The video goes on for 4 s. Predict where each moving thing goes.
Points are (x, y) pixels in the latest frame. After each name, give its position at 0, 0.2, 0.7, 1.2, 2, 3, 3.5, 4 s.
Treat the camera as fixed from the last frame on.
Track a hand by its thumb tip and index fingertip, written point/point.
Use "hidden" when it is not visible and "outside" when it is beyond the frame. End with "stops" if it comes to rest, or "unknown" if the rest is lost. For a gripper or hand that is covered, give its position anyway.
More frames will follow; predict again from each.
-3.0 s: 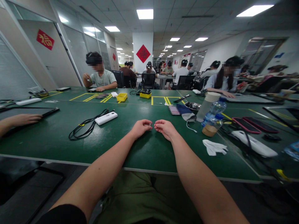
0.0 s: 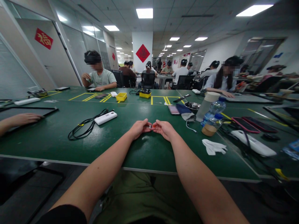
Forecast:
left hand: (147, 119)/(151, 124) (144, 118)/(150, 124) (146, 120)/(149, 123) (150, 127)/(149, 124) stops
right hand: (157, 120)/(154, 124) (158, 119)/(156, 124) (156, 125)/(155, 123) stops

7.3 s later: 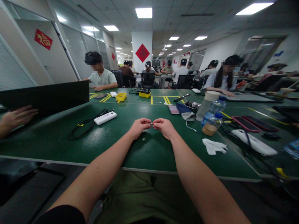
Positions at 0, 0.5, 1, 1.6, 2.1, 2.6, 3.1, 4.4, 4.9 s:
small red-orange piece: (154, 124) (154, 125) (151, 125) (151, 126) (151, 126) (151, 126) (151, 127) (155, 126) (156, 131)
left hand: (151, 126)/(151, 122) (151, 126)/(152, 123) (150, 123)/(150, 119) (147, 122)/(148, 118) (142, 119)/(143, 118) (144, 125)/(145, 125) (130, 124)/(131, 124) (137, 114)/(144, 117) (149, 126)/(150, 123)

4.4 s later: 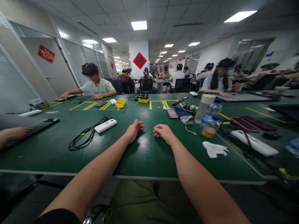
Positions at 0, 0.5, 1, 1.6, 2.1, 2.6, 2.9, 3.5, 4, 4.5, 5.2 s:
small silver metal part: hidden hidden (149, 136) (151, 132) stops
left hand: (137, 120)/(143, 123) (149, 131)/(150, 128) (149, 133)/(152, 133) (151, 132)/(152, 130) stops
right hand: (155, 130)/(154, 130) (156, 134)/(154, 132) (154, 138)/(155, 137) (153, 132)/(153, 131) stops

